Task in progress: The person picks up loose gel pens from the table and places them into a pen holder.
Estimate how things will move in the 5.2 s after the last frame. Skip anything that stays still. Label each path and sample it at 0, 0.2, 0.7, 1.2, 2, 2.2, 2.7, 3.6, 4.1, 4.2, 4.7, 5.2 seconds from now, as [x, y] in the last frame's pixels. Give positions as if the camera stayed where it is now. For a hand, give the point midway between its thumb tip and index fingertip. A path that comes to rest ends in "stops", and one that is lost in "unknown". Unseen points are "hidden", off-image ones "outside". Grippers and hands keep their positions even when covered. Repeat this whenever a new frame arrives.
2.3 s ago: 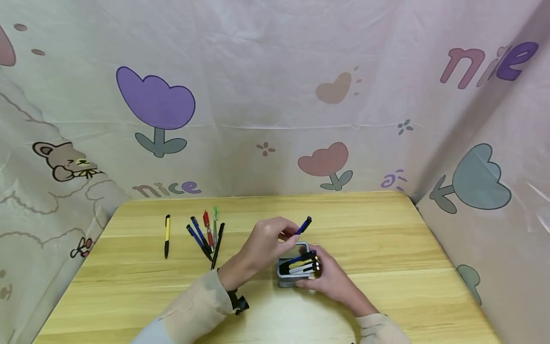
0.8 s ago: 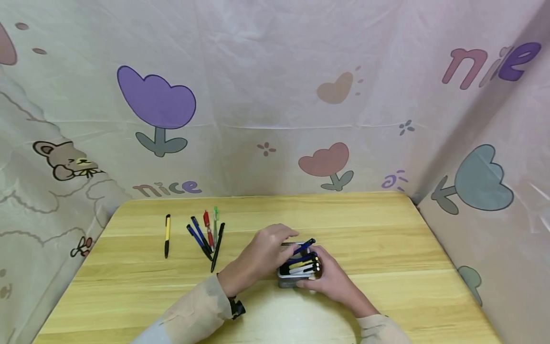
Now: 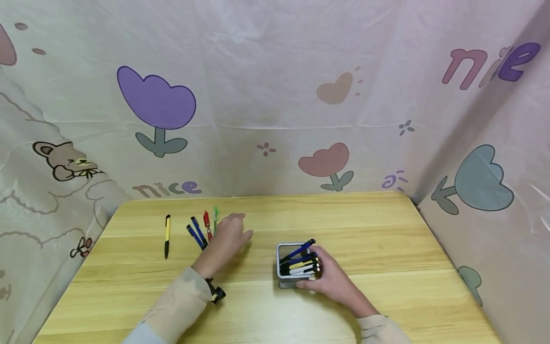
black gel pen: [218, 249] [218, 249] [218, 249] [218, 251] [232, 240] [236, 237] [249, 227] [276, 231] [291, 243] [292, 246] [294, 250] [301, 252]
left hand: [241, 226] [234, 230] [224, 230] [218, 235] [225, 243] [232, 238] [244, 226] [272, 229] [288, 241] [289, 244] [291, 251] [293, 252]

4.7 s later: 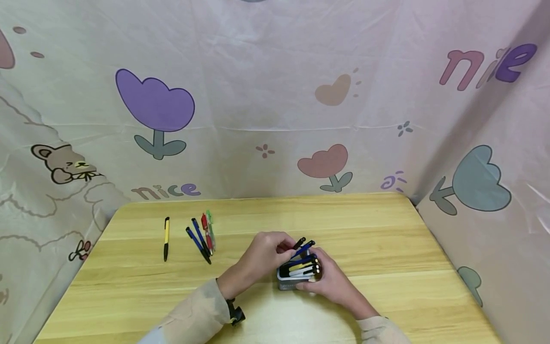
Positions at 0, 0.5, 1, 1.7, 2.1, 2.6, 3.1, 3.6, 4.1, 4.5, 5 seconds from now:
blue gel pen: [198, 246] [198, 246] [198, 246] [198, 246] [198, 246] [198, 246] [197, 246] [196, 246] [182, 251] [181, 251] [188, 244]
left hand: [291, 252] [292, 253] [285, 247] [237, 230] [213, 229] [191, 231] [183, 245] [184, 246] [177, 247] [177, 250] [186, 239]

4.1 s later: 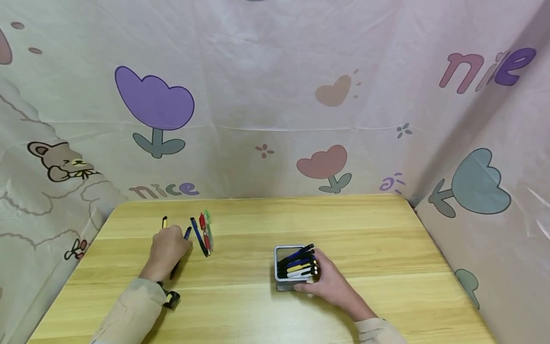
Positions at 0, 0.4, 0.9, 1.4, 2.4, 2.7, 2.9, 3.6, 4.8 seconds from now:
blue gel pen: [180, 251] [179, 251] [186, 244] [207, 236] [263, 231] [281, 235] [288, 240] [297, 246] [296, 254]
left hand: [175, 247] [174, 249] [183, 239] [203, 231] [259, 231] [277, 237] [285, 241] [296, 247] [287, 248]

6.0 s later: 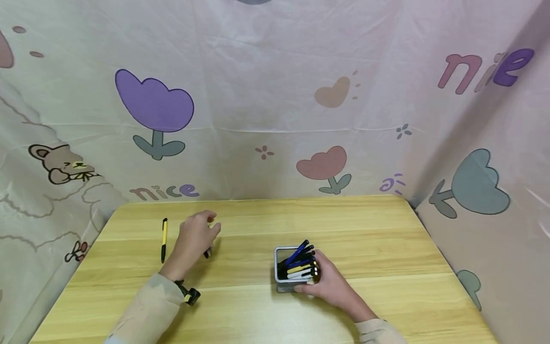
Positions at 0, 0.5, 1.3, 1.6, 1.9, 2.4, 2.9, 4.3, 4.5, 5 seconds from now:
blue gel pen: [205, 253] [205, 253] [194, 241] [190, 241] [189, 239] [199, 226] [224, 222] [286, 243] [290, 248] [294, 257]
left hand: [211, 221] [192, 235] [185, 239] [183, 239] [182, 237] [192, 223] [219, 217] [284, 243] [288, 249] [291, 259]

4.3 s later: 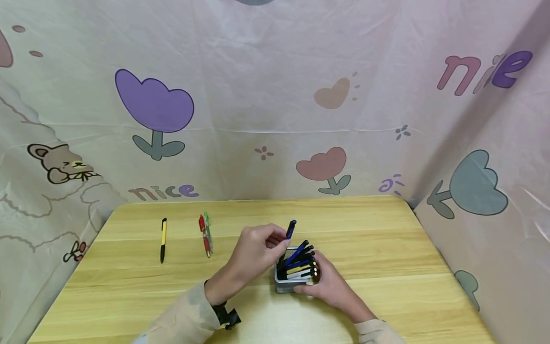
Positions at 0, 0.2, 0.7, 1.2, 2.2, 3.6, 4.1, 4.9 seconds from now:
blue gel pen: [286, 243] [289, 248] [293, 257] [297, 259] stops
red gel pen: [205, 235] [205, 235] [205, 235] [205, 235] [205, 235] [205, 235] [204, 239] [194, 237]
left hand: [283, 244] [288, 250] [291, 259] [288, 262] [277, 249] [199, 230] [195, 234] [190, 235]

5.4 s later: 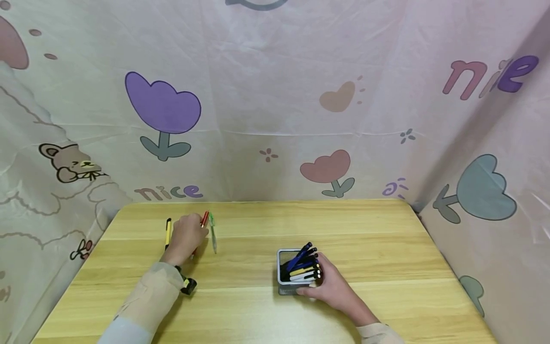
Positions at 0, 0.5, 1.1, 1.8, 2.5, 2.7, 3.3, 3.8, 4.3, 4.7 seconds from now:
red gel pen: [199, 234] [214, 226] [237, 229] [260, 231] [287, 242] [292, 248] [296, 259] [297, 265] [301, 265] [300, 269]
left hand: [196, 232] [211, 223] [235, 224] [258, 228] [286, 244] [293, 250] [297, 264] [297, 269] [296, 265] [285, 252]

